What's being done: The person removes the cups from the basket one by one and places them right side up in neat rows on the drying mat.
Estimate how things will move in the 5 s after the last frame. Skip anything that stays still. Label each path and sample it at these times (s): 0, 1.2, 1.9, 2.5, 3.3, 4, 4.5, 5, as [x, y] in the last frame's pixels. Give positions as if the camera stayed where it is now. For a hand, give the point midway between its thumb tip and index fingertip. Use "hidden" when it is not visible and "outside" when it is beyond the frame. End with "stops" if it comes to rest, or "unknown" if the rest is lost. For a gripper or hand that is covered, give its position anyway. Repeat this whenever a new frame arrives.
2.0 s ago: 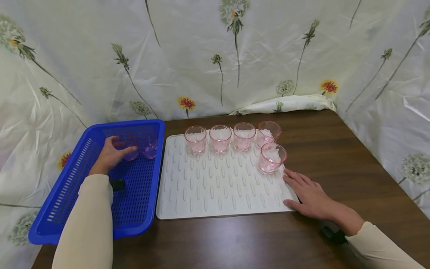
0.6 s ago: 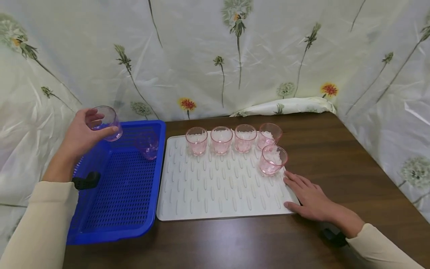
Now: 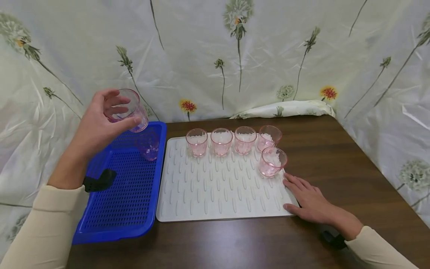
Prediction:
pink transparent cup: [130, 111] [187, 110] [219, 123] [223, 127] [235, 149] [238, 157] stops
left hand: [140, 105] [201, 107] [233, 119] [235, 124] [246, 147] [249, 154] stops

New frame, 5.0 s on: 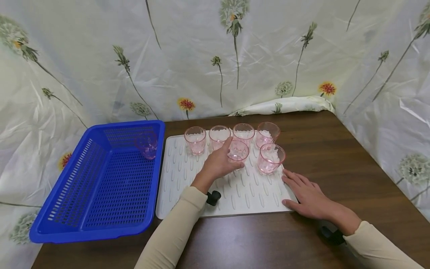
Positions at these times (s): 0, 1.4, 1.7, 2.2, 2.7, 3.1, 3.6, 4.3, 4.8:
left hand: [245, 149] [215, 114] [183, 119] [156, 125] [156, 131] [161, 134] [160, 137] [160, 143] [159, 143]

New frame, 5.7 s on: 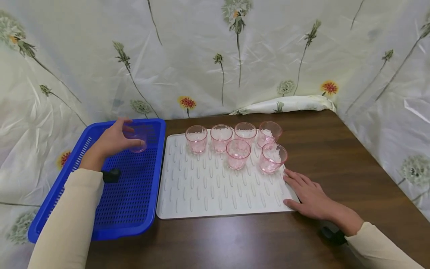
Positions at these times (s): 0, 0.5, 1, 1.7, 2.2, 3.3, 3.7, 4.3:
pink transparent cup: [136, 138] [163, 120] [185, 112] [214, 127] [211, 137] [208, 153] [210, 155] [212, 156]
left hand: [151, 131] [178, 114] [200, 108] [226, 122] [224, 132] [219, 147] stops

